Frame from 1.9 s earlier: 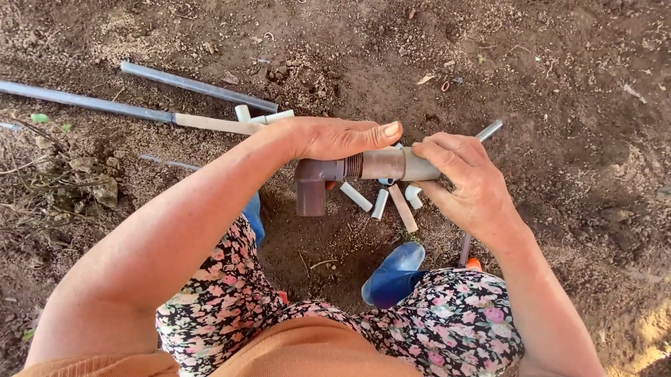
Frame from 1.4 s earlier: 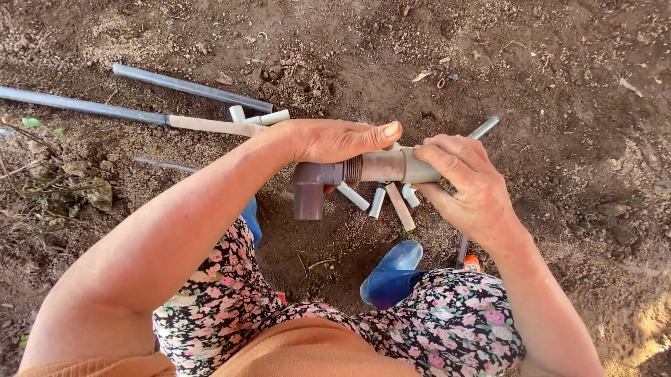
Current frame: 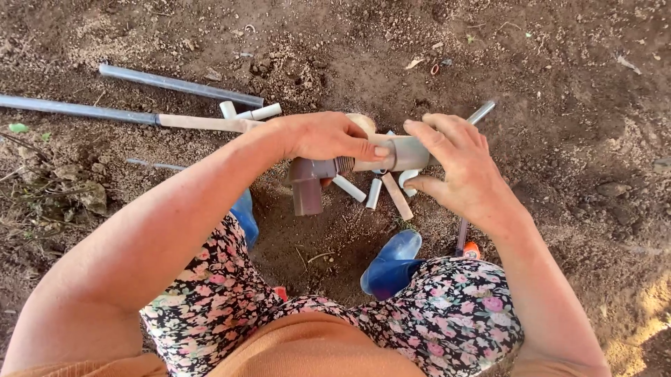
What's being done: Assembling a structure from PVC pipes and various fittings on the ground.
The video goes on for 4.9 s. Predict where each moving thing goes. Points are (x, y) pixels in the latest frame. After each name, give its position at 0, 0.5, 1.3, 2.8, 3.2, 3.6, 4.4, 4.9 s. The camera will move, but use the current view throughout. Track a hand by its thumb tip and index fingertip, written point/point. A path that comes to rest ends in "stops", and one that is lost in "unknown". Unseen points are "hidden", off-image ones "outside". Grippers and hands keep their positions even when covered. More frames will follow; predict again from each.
gray threaded PVC elbow: (308, 173) (301, 161) (319, 146) (381, 60) (354, 41) (352, 46) (350, 48) (352, 54)
pale stepped PVC reducer coupling: (398, 153) (389, 155) (417, 127) (461, 90) (436, 116) (428, 117) (422, 124) (424, 128)
left hand: (384, 151)/(359, 164) (381, 121)/(368, 142) (388, 81)/(362, 104) (388, 83)/(387, 35) (375, 51)/(369, 25) (373, 63)/(367, 26) (372, 72)/(368, 51) (373, 77)/(376, 38)
right hand: (411, 184)/(408, 125) (402, 168)/(394, 128) (418, 151)/(418, 113) (445, 129)/(461, 77) (436, 145)/(454, 96) (429, 144)/(446, 97) (424, 152)/(442, 104) (421, 155)/(441, 110)

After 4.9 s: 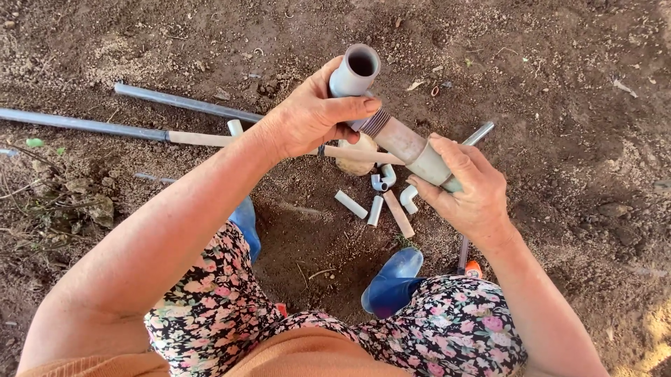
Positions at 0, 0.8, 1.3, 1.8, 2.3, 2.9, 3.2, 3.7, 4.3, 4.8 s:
gray threaded PVC elbow: (351, 86) (345, 83) (353, 85) (341, 78) (339, 71) (342, 80) (335, 74) (339, 76) (338, 75) (333, 71)
pale stepped PVC reducer coupling: (419, 154) (417, 145) (420, 155) (414, 151) (418, 146) (414, 153) (408, 146) (416, 149) (407, 146) (405, 146)
left hand: (371, 107)/(374, 72) (367, 98)/(364, 74) (375, 106)/(372, 72) (365, 88)/(362, 73) (362, 86)/(361, 68) (366, 101)/(366, 63) (360, 89)/(357, 64) (365, 99)/(363, 66) (368, 106)/(362, 66) (365, 97)/(353, 69)
right hand: (417, 179)/(435, 138) (414, 168)/(436, 132) (415, 175)/(437, 142) (409, 193)/(433, 136) (416, 180)/(444, 140) (418, 190)/(433, 140) (410, 180)/(423, 134) (419, 170)/(439, 136) (420, 158)/(417, 138) (404, 173)/(430, 135)

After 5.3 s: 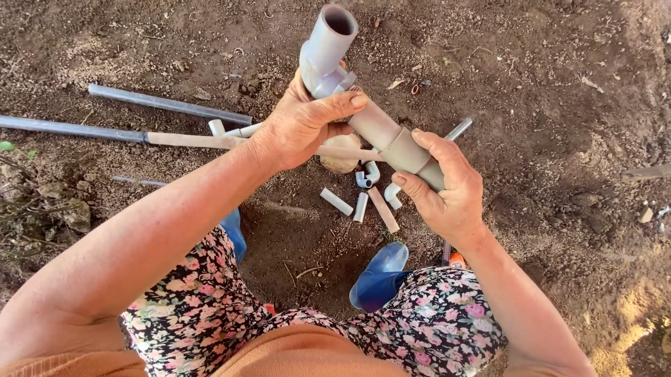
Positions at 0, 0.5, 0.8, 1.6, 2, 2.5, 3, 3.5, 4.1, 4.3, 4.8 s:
gray threaded PVC elbow: (323, 69) (306, 63) (315, 65) (349, 129) (271, 190) (193, 188) (203, 212) (211, 181) (176, 132) (178, 135) (168, 119)
pale stepped PVC reducer coupling: (396, 145) (386, 127) (389, 135) (391, 164) (349, 201) (274, 147) (245, 169) (235, 152) stops
white PVC elbow with short pipe: (232, 132) (232, 132) (232, 132) (232, 132) (232, 132) (232, 132) (232, 132) (232, 132) (219, 146) (223, 150) (202, 129)
left hand: (355, 102)/(347, 73) (339, 79)/(325, 63) (348, 88)/(335, 67) (343, 86)/(358, 115) (324, 178)/(327, 182) (253, 142)/(261, 147) (236, 166)/(240, 171) (233, 166)/(239, 172) (216, 163)/(219, 169) (218, 164)/(220, 170) (215, 148)/(213, 156)
right hand: (395, 175)/(419, 135) (392, 169)/(429, 114) (391, 164)/(415, 123) (403, 198)/(405, 163) (365, 226)/(355, 192) (272, 163)/(283, 129) (249, 248)/(227, 237) (250, 225)/(261, 214) (251, 145)/(242, 135) (252, 149)/(245, 138) (222, 141)/(228, 134)

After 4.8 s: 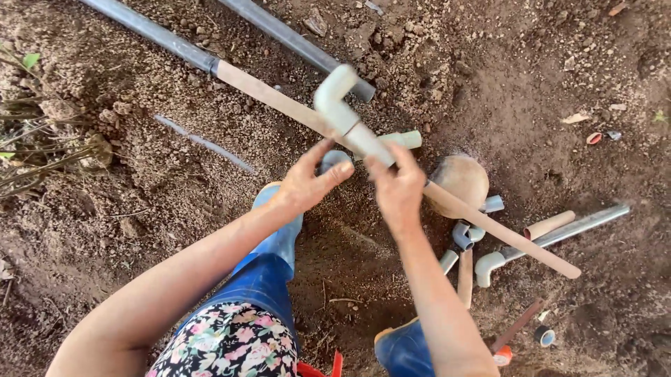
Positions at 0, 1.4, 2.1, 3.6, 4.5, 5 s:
pale stepped PVC reducer coupling: (398, 141) (615, 364) outside outside outside outside
white PVC elbow with short pipe: (343, 117) (430, 114) hidden outside outside outside
left hand: (352, 164)/(332, 144) (500, 150)/(467, 122) unknown
right hand: (365, 156)/(374, 141) outside/(645, 370) outside outside outside outside

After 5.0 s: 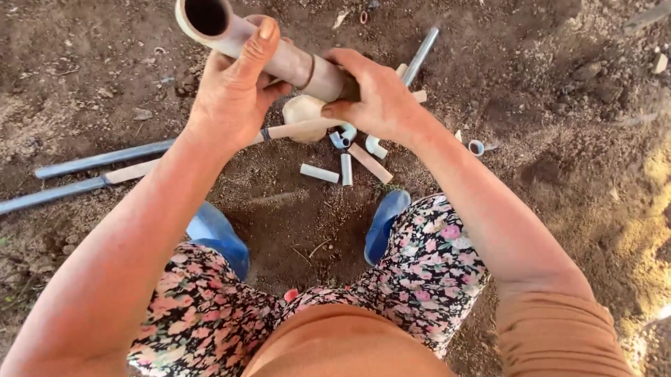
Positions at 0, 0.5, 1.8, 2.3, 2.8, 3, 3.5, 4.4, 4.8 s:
pale stepped PVC reducer coupling: (312, 75) (323, 85) (294, 112) (286, 152) (299, 150) (336, 164) (333, 166) (328, 173) (314, 167)
white PVC elbow with short pipe: (229, 34) (240, 40) (188, 94) (210, 162) (223, 164) (280, 172) (279, 172) (294, 180) (281, 168)
long jointed gray and beige pipe: (111, 178) (111, 178) (111, 178) (244, 164) (163, 182) (94, 191) (13, 214) (111, 186) (193, 160)
left hand: (264, 40)/(272, 25) (311, 181)/(305, 141) (251, 183)/(246, 156) (237, 176)/(241, 150) (242, 166)/(241, 167) (239, 163)/(237, 165) (173, 181)/(169, 184) (199, 171)/(200, 167) (187, 159)/(182, 151)
right hand: (325, 118)/(317, 61) (330, 112)/(325, 69) (318, 133)/(300, 106) (315, 166)/(295, 130) (332, 175)/(308, 136) (354, 191)/(330, 143) (352, 192)/(328, 150) (349, 176)/(334, 164) (332, 183)/(325, 168)

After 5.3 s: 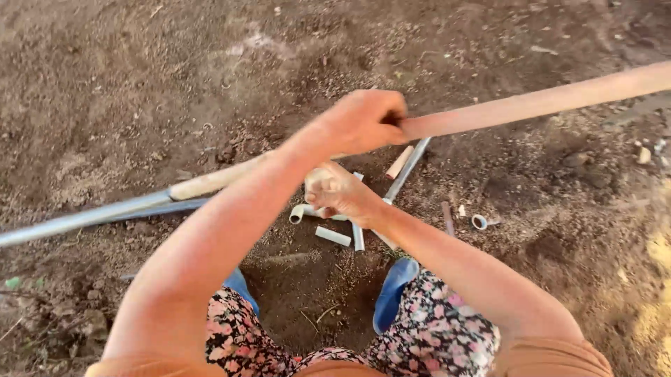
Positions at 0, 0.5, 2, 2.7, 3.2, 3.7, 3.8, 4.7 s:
long jointed gray and beige pipe: (252, 168) (452, 163) (342, 197) (359, 205) (345, 205) (346, 204) (344, 208) (317, 207)
left hand: (403, 141)/(400, 128) (287, 192)/(275, 133) (318, 199)/(310, 195) (269, 237)/(273, 230) (308, 224)/(303, 211) (338, 221)/(330, 200) (342, 225)/(335, 203) (262, 221)/(260, 210)
right hand: (304, 197)/(311, 164) (405, 139)/(401, 148) (562, 139)/(557, 137) (528, 148)/(541, 143) (583, 166)/(575, 164) (368, 217)/(360, 181) (360, 220)/(352, 190) (412, 197)/(404, 185)

